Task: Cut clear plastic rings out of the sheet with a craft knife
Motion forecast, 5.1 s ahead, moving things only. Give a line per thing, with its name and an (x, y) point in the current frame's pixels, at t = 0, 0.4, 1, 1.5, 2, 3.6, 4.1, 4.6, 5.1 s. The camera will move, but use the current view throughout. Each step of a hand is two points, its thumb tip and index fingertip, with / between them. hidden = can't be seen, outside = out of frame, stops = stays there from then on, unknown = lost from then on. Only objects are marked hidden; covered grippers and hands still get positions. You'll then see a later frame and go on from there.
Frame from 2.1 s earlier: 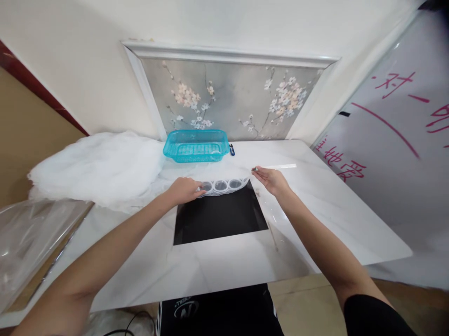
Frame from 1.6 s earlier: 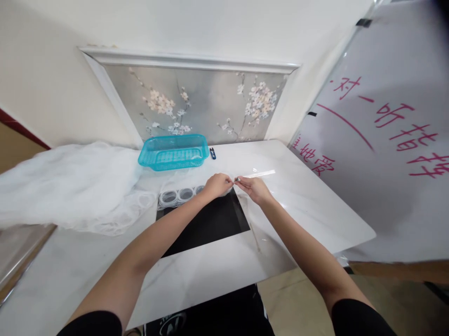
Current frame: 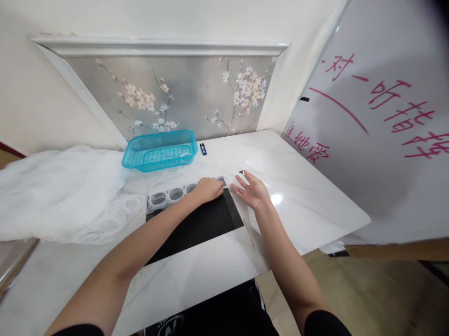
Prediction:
white craft knife: (246, 171) (244, 174) (248, 180) (249, 177) (247, 175) (269, 214) (227, 171) (233, 162) (225, 162)
clear plastic sheet with rings: (189, 189) (189, 190) (195, 192) (191, 196) (187, 195) (192, 219) (194, 216) (192, 212) (190, 206)
left hand: (222, 188)/(218, 189) (220, 186)/(219, 189) (217, 175)/(217, 177) (215, 181)/(216, 183) (207, 197)/(202, 185) unknown
right hand: (244, 172)/(243, 172) (242, 174)/(241, 175) (235, 176)/(234, 176) (234, 179)/(233, 178) (228, 181)/(227, 180) (251, 225)/(249, 227) (212, 184)/(217, 184) (219, 170)/(222, 170) (211, 171)/(214, 173)

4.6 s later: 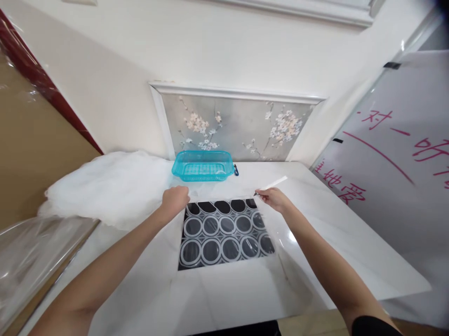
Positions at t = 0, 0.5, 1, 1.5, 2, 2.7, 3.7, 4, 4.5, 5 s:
white craft knife: (271, 186) (263, 185) (225, 205) (208, 212) (206, 240) (231, 217) (220, 229) (259, 198) (246, 218) (245, 231)
left hand: (183, 196)/(183, 196) (182, 192)/(183, 192) (191, 244)/(190, 235) (189, 249)/(190, 238) (189, 246)/(190, 235) (198, 250)/(199, 231) (202, 256)/(203, 233) (202, 252)/(202, 232) (215, 250)/(216, 232) (219, 255)/(220, 233)
right hand: (256, 192)/(259, 192) (248, 190)/(249, 193) (212, 215)/(210, 217) (193, 225)/(193, 226) (195, 235)/(189, 237) (214, 226)/(212, 227) (217, 215)/(211, 218) (239, 196)/(236, 196) (230, 224)/(227, 225) (230, 229)/(226, 229)

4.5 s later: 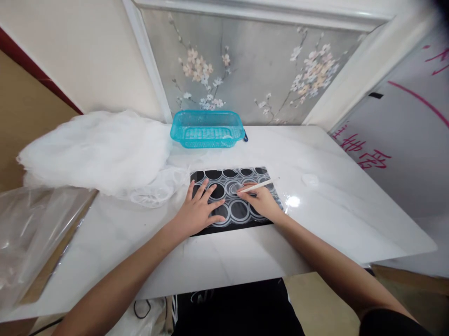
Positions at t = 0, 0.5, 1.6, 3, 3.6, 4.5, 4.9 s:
white craft knife: (258, 186) (257, 199) (278, 184) (344, 166) (285, 181) (315, 154) (328, 181)
left hand: (225, 217)/(225, 200) (229, 222)/(229, 201) (253, 215)/(244, 197) (258, 218)/(250, 199) (268, 212)/(261, 194) (270, 217)/(262, 195) (274, 234)/(272, 208)
right hand: (240, 193)/(237, 193) (240, 197)/(235, 197) (258, 189)/(253, 189) (314, 170)/(309, 172) (271, 184)/(268, 189) (297, 161)/(292, 162) (299, 185)/(295, 187)

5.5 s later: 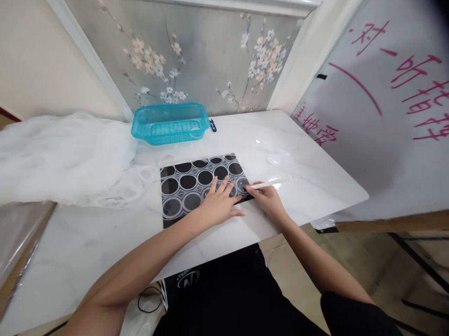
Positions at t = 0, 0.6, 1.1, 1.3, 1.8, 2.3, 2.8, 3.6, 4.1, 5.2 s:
white craft knife: (265, 185) (256, 211) (253, 192) (251, 184) (250, 190) (249, 188) (252, 190) (289, 151) (228, 192) (227, 171)
left hand: (246, 214)/(242, 196) (246, 215)/(242, 196) (239, 219)/(238, 197) (230, 220)/(227, 202) (228, 220)/(226, 202) (229, 220)/(227, 202) (229, 220)/(227, 203) (226, 222)/(225, 204) (203, 223)/(206, 208) (206, 226)/(207, 211)
right hand: (248, 187)/(245, 190) (246, 197)/(241, 196) unknown

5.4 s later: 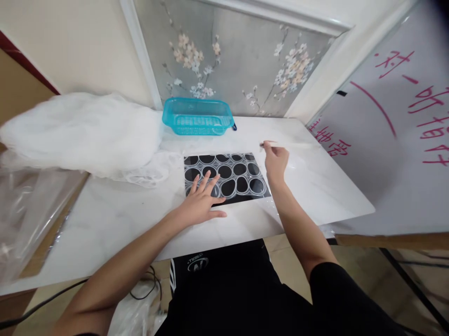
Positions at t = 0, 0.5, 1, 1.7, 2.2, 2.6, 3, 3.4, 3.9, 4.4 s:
white craft knife: (285, 145) (233, 188) (233, 188) (256, 146) (313, 156) (269, 148) (261, 148) (262, 141) (209, 164) (209, 165)
clear plastic sheet with rings: (224, 172) (224, 172) (224, 172) (224, 172) (223, 173) (223, 172) (223, 168) (224, 159) stops
left hand: (226, 215)/(226, 201) (206, 216)/(208, 204) (206, 218)/(209, 205) (206, 216)/(210, 204) (194, 179)/(192, 178) (194, 174)/(195, 171) (193, 168)/(195, 167) (191, 160)/(193, 157) (186, 189)/(192, 185) (187, 191)/(193, 187)
right hand: (262, 144)/(256, 148) (215, 197)/(211, 197) (214, 198)/(211, 198) (242, 147)/(237, 149) (287, 154)/(285, 154) (251, 159)/(248, 160) (245, 155)/(242, 157) (249, 144)/(247, 145) (197, 176)/(194, 178) (197, 177)/(194, 180)

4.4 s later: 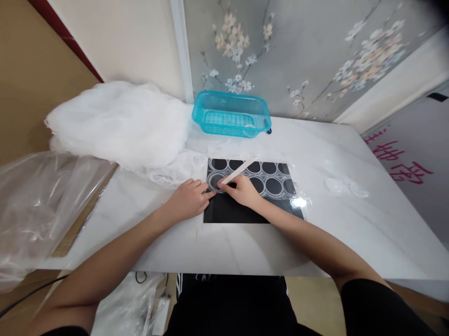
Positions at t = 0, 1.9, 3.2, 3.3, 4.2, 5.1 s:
white craft knife: (236, 173) (306, 203) (235, 172) (232, 184) (256, 173) (238, 205)
left hand: (208, 198)/(215, 194) (207, 202)/(212, 211) (206, 196)/(211, 190) (206, 195)/(211, 192) (225, 202)/(226, 190) (224, 203)/(223, 192)
right hand: (221, 184)/(217, 187) (300, 214)/(296, 216) (217, 181)/(214, 182) (217, 185)/(214, 184) (234, 182)/(233, 182) (231, 189)/(226, 191)

